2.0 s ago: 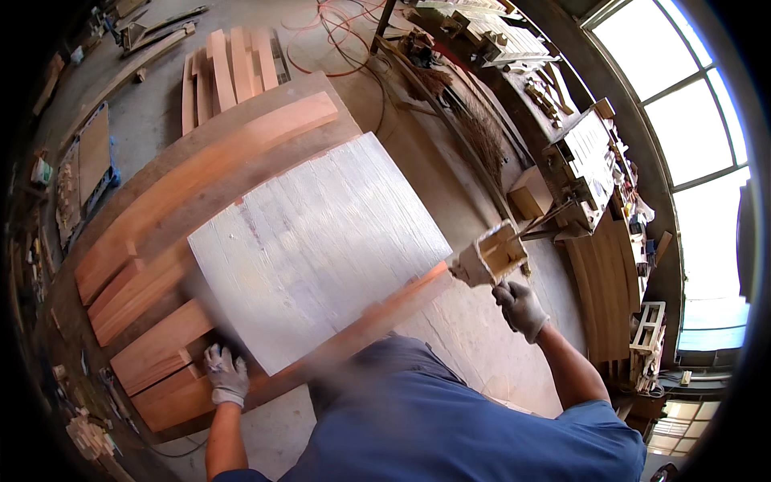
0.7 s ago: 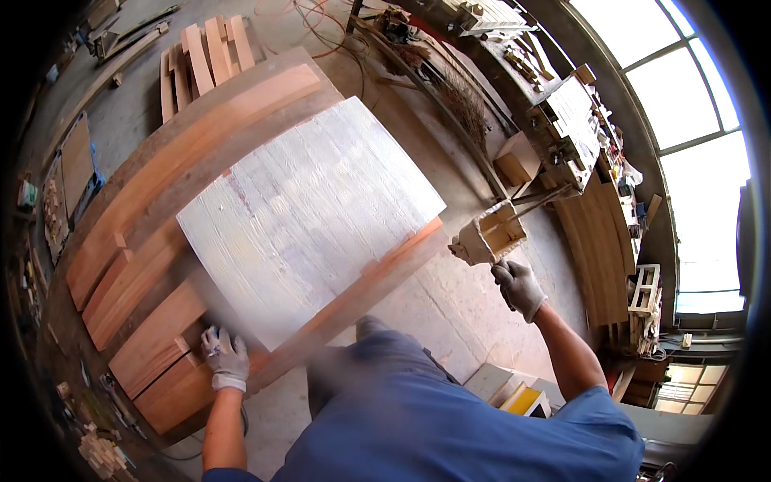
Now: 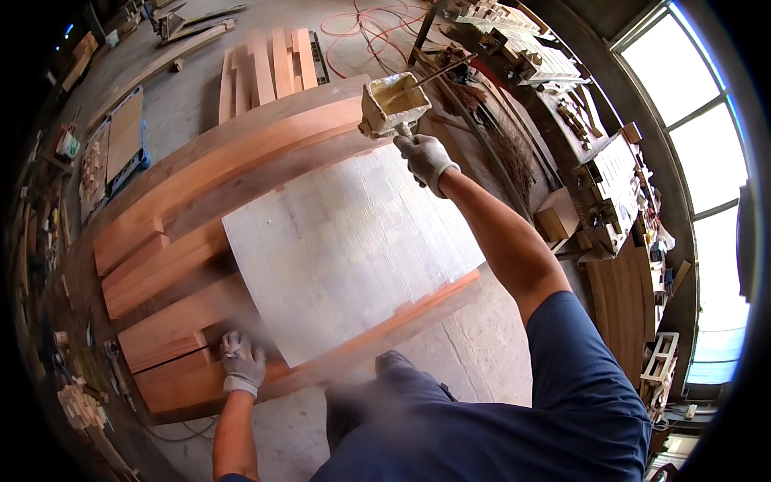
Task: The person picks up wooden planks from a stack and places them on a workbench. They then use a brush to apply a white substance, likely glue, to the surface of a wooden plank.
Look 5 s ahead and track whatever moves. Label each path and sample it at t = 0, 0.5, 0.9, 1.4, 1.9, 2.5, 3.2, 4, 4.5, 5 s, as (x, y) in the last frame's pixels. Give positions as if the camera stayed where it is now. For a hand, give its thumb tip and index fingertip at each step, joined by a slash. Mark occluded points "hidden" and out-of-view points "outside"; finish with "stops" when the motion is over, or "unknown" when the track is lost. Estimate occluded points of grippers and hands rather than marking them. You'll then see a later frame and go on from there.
glue roller applicator with box hopper: (394, 105) (479, 300) (419, 212) (375, 133) (469, 309) (327, 118) (445, 327) (314, 164) (410, 333) (381, 305)
left hand: (259, 348)/(247, 338) (262, 341)/(250, 330) (265, 345)/(251, 334) (265, 343)/(251, 332) (269, 338)/(256, 328) (267, 346)/(253, 334) (274, 338)/(260, 330) stops
right hand: (395, 138)/(404, 159) (480, 332)/(484, 345) (426, 247)/(434, 265) (378, 171)/(388, 191) (465, 345)/(470, 360) (331, 152)/(340, 173) (441, 364)/(442, 380) (319, 208)/(331, 224) (411, 371)/(417, 387) (385, 346)/(398, 361)

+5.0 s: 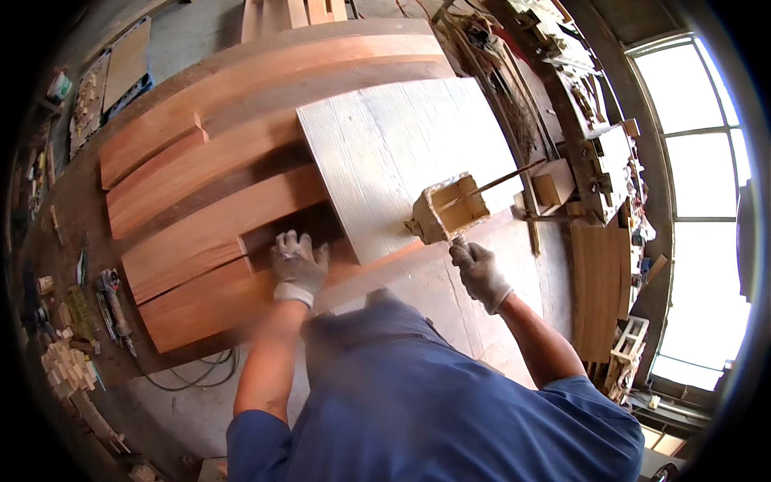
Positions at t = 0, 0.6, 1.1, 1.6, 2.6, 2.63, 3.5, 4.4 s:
glue roller applicator with box hopper: (449, 208) (378, 59) (455, 244) (362, 71) (394, 223) (388, 214) (371, 201) (329, 50)
right hand: (453, 246)/(458, 265) (382, 95)/(388, 116) (459, 280)/(464, 296) (361, 112)/(367, 129) (400, 264)/(409, 275) (394, 256)/(403, 266) (372, 244)/(375, 246) (329, 85)/(338, 105)

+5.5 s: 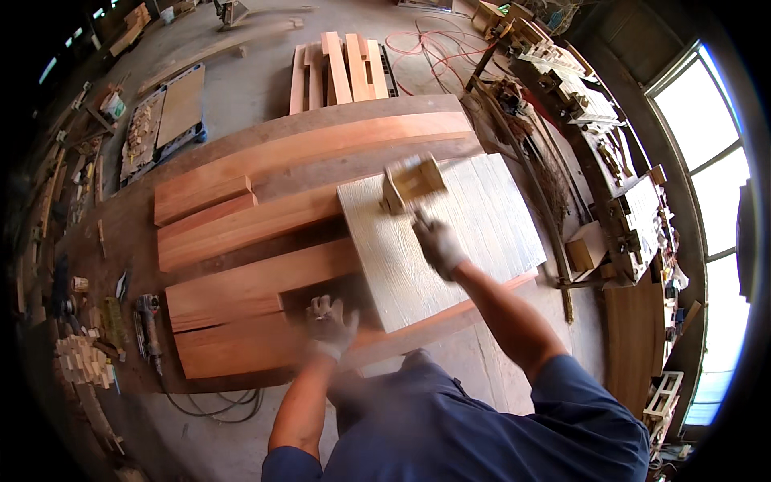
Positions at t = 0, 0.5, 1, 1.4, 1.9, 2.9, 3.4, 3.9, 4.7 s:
glue roller applicator with box hopper: (413, 183) (435, 166) (502, 293) (434, 137) (478, 193) (458, 118) (520, 255) (515, 220) (517, 206)
left hand: (357, 312)/(342, 302) (351, 311)/(336, 302) (350, 311)/(335, 301) (343, 317)/(330, 305) (342, 314)/(328, 303) (342, 316)/(335, 304) (340, 312)/(331, 302) (337, 315)/(328, 306) (333, 316)/(326, 309)
right hand: (419, 224)/(426, 235) (434, 206)/(439, 220) (498, 329)/(500, 346) (434, 175)/(437, 189) (477, 234)/(480, 243) (457, 149)/(457, 166) (520, 285)/(523, 288) (521, 250)/(523, 264) (520, 238)/(521, 249)

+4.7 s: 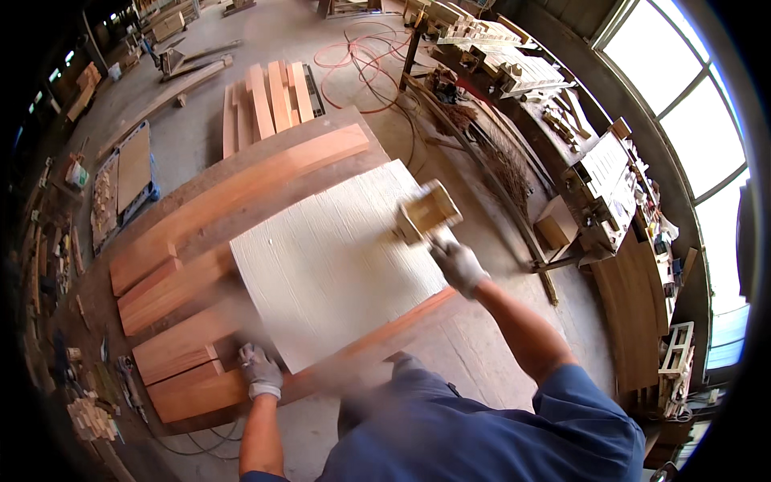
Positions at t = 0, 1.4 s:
glue roller applicator with box hopper: (426, 213) (457, 230)
right hand: (434, 248)/(442, 259) (463, 255)/(471, 270)

